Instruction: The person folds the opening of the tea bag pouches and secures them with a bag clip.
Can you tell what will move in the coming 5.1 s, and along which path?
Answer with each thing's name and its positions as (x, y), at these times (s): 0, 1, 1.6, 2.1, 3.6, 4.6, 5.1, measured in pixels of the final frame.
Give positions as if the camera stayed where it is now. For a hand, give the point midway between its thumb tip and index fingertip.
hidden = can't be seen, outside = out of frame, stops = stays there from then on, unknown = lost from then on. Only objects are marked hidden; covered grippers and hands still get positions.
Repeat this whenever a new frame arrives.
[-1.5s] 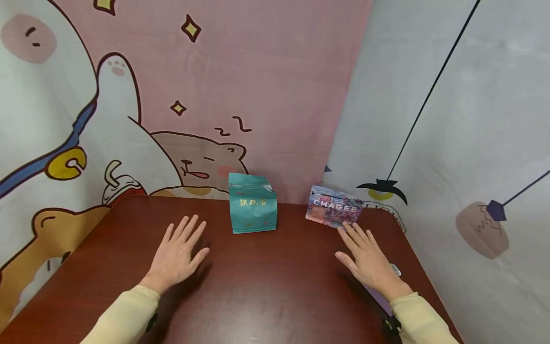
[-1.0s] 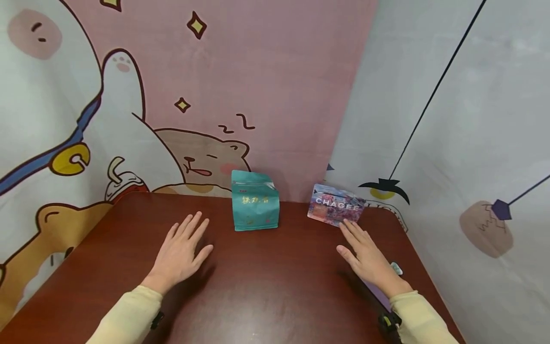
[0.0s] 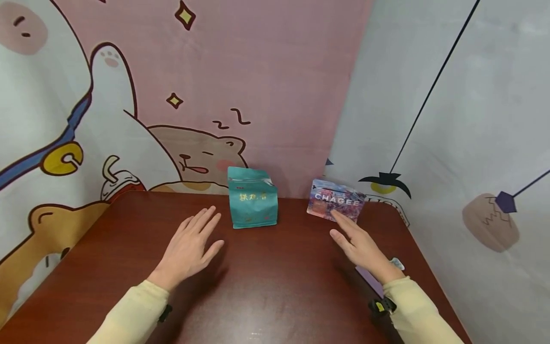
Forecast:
left hand: (226, 228) (246, 211) (251, 200) (256, 188) (266, 176) (268, 176) (268, 180)
right hand: (338, 222) (325, 213) (312, 208) (304, 203) (289, 195) (279, 189) (276, 190)

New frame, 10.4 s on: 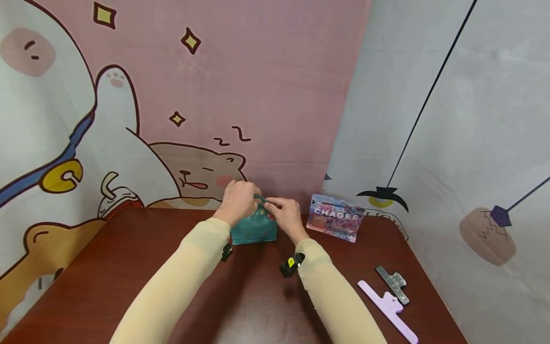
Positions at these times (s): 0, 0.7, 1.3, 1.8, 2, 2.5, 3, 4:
right hand: (270, 202) (272, 204) (281, 208) (290, 215) (294, 218) (304, 229) (315, 234) (347, 253)

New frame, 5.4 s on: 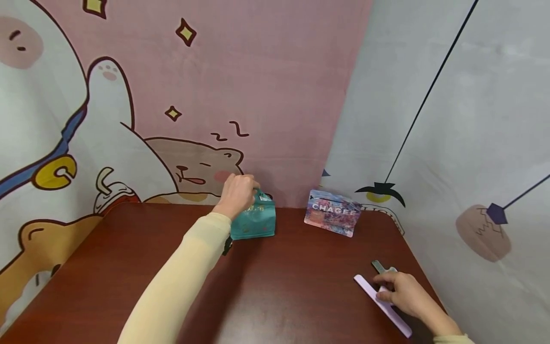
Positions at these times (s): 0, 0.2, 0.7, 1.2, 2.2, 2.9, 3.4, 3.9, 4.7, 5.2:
long lilac bag clip: (383, 305) (383, 305) (381, 303) (375, 298) (383, 294) (386, 290) (378, 275) (372, 268) (363, 257) (353, 253)
right hand: (381, 290) (384, 292) (390, 295) (387, 292) (384, 289) (384, 281) (379, 273) (373, 264) (362, 253) (356, 248)

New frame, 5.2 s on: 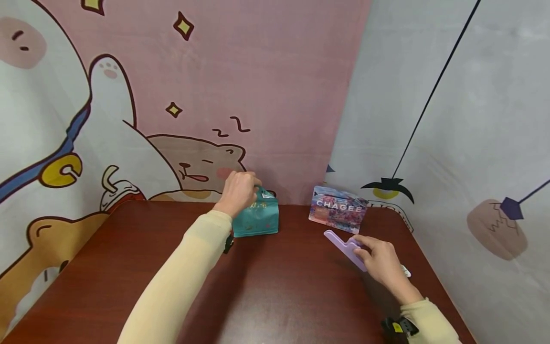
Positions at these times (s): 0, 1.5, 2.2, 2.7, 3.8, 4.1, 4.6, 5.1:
long lilac bag clip: (347, 249) (332, 235) (329, 231) (325, 227) (315, 221) (312, 220) (308, 216) (304, 214)
right hand: (361, 246) (347, 229) (342, 224) (338, 222) (327, 215) (324, 213) (320, 209) (316, 208)

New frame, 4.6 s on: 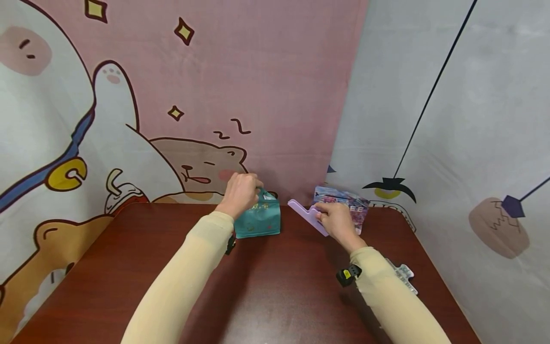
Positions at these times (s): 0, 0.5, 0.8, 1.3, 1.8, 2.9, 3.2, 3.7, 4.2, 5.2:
long lilac bag clip: (309, 217) (306, 214) (303, 213) (300, 210) (295, 207) (289, 202) (289, 202) (285, 201) stops
right hand: (321, 210) (317, 208) (315, 206) (312, 204) (306, 200) (300, 196) (299, 196) (296, 195) stops

